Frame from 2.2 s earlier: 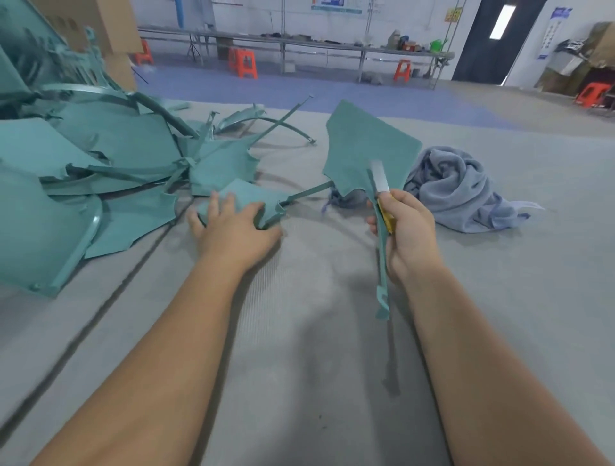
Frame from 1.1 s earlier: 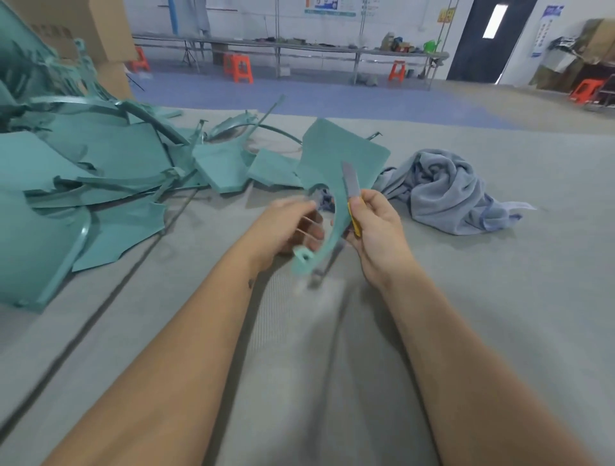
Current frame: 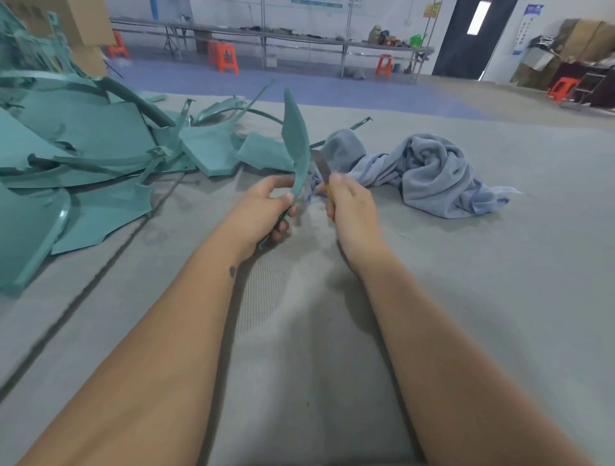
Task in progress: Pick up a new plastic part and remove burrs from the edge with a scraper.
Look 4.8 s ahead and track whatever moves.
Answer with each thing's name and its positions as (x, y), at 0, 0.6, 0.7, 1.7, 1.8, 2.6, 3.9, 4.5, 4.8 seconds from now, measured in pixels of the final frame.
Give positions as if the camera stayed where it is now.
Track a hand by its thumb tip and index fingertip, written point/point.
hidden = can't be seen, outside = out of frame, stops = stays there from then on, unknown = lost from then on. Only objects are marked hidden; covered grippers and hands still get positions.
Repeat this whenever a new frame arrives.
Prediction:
teal plastic panel with curved arm: (297, 144) (282, 144) (289, 142) (318, 155) (318, 155) (324, 154) (324, 155) (338, 156) (335, 155)
yellow-handled scraper knife: (326, 177) (295, 208) (288, 213) (294, 209) (308, 198) (303, 198) (306, 198) (328, 182) (323, 182)
left hand: (291, 194)/(301, 184) (253, 162)/(291, 202) (248, 159)/(295, 202) (254, 165)/(294, 208) (251, 163)/(302, 211) (294, 196)/(287, 218) (295, 199)/(276, 215) (292, 190)/(280, 221) (286, 193)/(274, 223)
right hand: (333, 173)/(318, 193) (296, 200)/(301, 218) (290, 205)/(300, 223) (298, 201)/(307, 222) (311, 191)/(312, 214) (311, 195)/(308, 209) (311, 196)/(312, 211) (335, 181)/(328, 188) (330, 182)/(324, 187)

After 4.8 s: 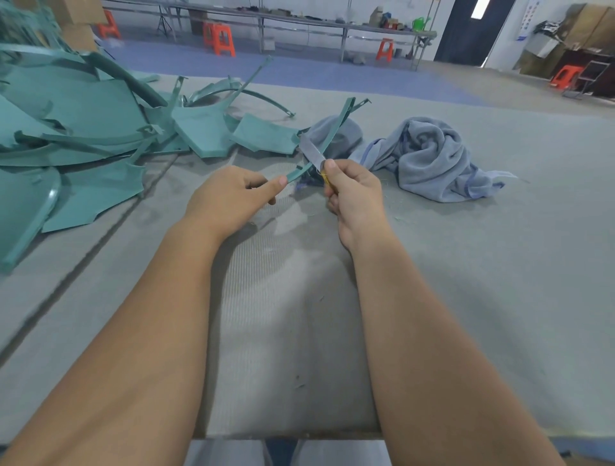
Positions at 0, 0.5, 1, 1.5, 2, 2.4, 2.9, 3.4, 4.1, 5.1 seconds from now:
teal plastic panel with curved arm: (332, 135) (327, 143) (328, 145) (322, 150) (322, 133) (319, 138) (320, 139) (320, 139) (328, 141) (315, 136)
yellow-handled scraper knife: (319, 162) (374, 168) (351, 156) (343, 151) (320, 158) (293, 170) (296, 176) (300, 173) (298, 161) (294, 166)
left hand: (281, 173)/(269, 204) (275, 173)/(261, 206) (286, 185)/(284, 170) (293, 182)/(298, 164) (279, 168)/(284, 175) (276, 168)/(271, 187) (274, 168)/(273, 182) (278, 166)/(271, 185) (283, 169)/(282, 182) (275, 164)/(269, 189)
right hand: (326, 163)/(320, 168) (364, 161)/(366, 164) (364, 147)/(332, 161) (348, 148)/(322, 153) (330, 145)/(304, 164) (300, 172)/(298, 185) (302, 171)/(298, 183) (307, 173)/(303, 181) (304, 161)/(300, 171) (301, 166)/(298, 174)

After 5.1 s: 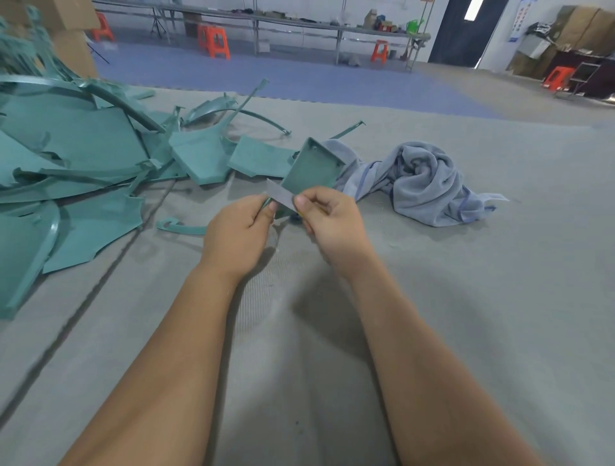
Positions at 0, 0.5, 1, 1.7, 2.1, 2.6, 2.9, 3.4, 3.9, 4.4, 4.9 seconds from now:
teal plastic panel with curved arm: (311, 170) (312, 168) (310, 172) (302, 185) (309, 178) (314, 181) (312, 180) (310, 182) (310, 185) (310, 183) (315, 165)
yellow-handled scraper knife: (290, 201) (294, 199) (286, 206) (324, 167) (347, 177) (342, 151) (332, 144) (329, 147) (331, 162) (330, 153) (300, 185)
left hand: (272, 198)/(266, 221) (269, 201)/(267, 222) (269, 204)/(279, 219) (271, 202)/(264, 224) (275, 197)/(270, 215) (281, 201)/(268, 223) (281, 198)/(271, 217) (282, 197)/(268, 219) (282, 200)/(263, 225) (281, 198)/(269, 218) (280, 194)/(271, 217)
right hand: (297, 199)/(295, 209) (303, 197)/(300, 206) (293, 201)/(291, 211) (326, 179)/(321, 183) (362, 167)/(342, 190) (342, 159)/(334, 159) (340, 149)/(328, 158) (337, 152)/(328, 167) (338, 165)/(330, 176) (338, 159)/(329, 169) (310, 185)/(308, 198)

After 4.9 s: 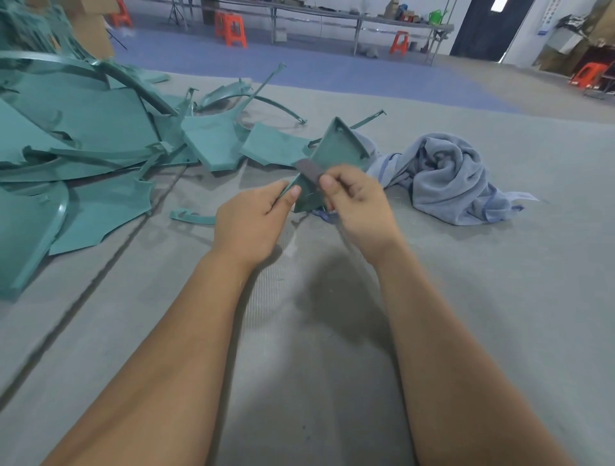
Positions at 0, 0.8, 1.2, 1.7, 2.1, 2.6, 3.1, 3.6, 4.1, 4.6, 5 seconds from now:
teal plastic panel with curved arm: (332, 154) (347, 191) (348, 197) (343, 201) (340, 196) (334, 197) (359, 184) (333, 150) (349, 200) (384, 89) (308, 189)
yellow-handled scraper knife: (316, 175) (373, 142) (366, 155) (338, 166) (348, 161) (326, 174) (424, 164) (417, 183) (395, 193) (420, 144) (330, 220)
left hand: (295, 183)/(284, 207) (311, 185)/(302, 216) (312, 186)/(302, 217) (313, 185)/(303, 213) (313, 186)/(303, 214) (312, 185)/(302, 213) (307, 182)/(283, 218) (286, 159)/(284, 194) (328, 237)/(332, 203) (290, 171)/(312, 179) (286, 193)/(293, 190)
right hand: (326, 175)/(325, 188) (383, 143)/(374, 155) (371, 157)/(361, 174) (348, 164)/(344, 186) (355, 161)/(351, 182) (339, 177)/(340, 195) (425, 169)/(421, 173) (417, 202)/(413, 198) (378, 183)/(389, 197) (387, 153)/(399, 139) (316, 218)/(312, 223)

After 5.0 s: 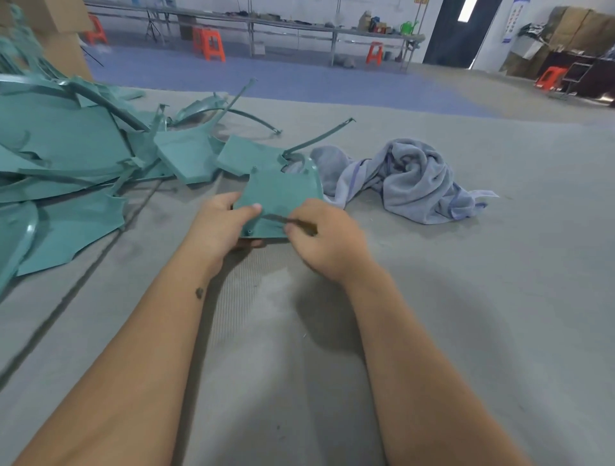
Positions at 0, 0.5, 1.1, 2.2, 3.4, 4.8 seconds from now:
teal plastic panel with curved arm: (280, 197) (268, 186) (253, 171) (285, 170) (273, 173) (262, 160)
yellow-handled scraper knife: (302, 225) (311, 203) (307, 198) (262, 228) (272, 227) (302, 201)
left hand: (258, 202)/(266, 198) (254, 202)/(257, 191) (239, 202)/(237, 176) (258, 205)/(276, 197) (250, 205)/(257, 193) (243, 197)/(243, 170)
right hand: (288, 224)/(285, 229) (318, 188)/(294, 211) (312, 192)/(302, 208) (270, 224)/(266, 240) (281, 224)/(277, 242) (309, 202)/(304, 218)

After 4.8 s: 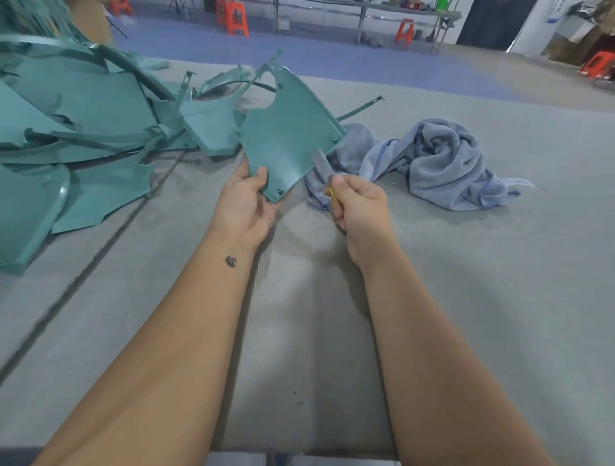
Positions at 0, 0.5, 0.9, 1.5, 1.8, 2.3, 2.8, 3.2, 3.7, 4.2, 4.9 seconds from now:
teal plastic panel with curved arm: (288, 133) (298, 145) (304, 147) (303, 146) (287, 152) (294, 145) (291, 142) (292, 143) (288, 140) (288, 142) (279, 134)
yellow-handled scraper knife: (328, 178) (300, 194) (316, 180) (379, 173) (372, 164) (351, 169) (332, 179) (340, 172) (312, 189) (310, 191) (299, 212)
left hand: (267, 170)/(269, 142) (270, 177)/(282, 161) (275, 180)/(286, 169) (269, 178)/(279, 167) (264, 180)/(267, 152) (266, 177)/(269, 150) (267, 177)/(268, 147) (266, 177)/(267, 149) (264, 176)/(265, 152) (266, 176)/(264, 152) (258, 169)/(260, 145)
right hand: (334, 179)/(328, 195) (310, 191)/(305, 209) (323, 181)/(316, 196) (381, 169)/(371, 173) (379, 161)/(355, 171) (359, 172)/(353, 182) (337, 185)/(332, 198) (346, 180)/(342, 190) (317, 194)/(318, 206) (312, 193)/(313, 203) (301, 214)/(305, 224)

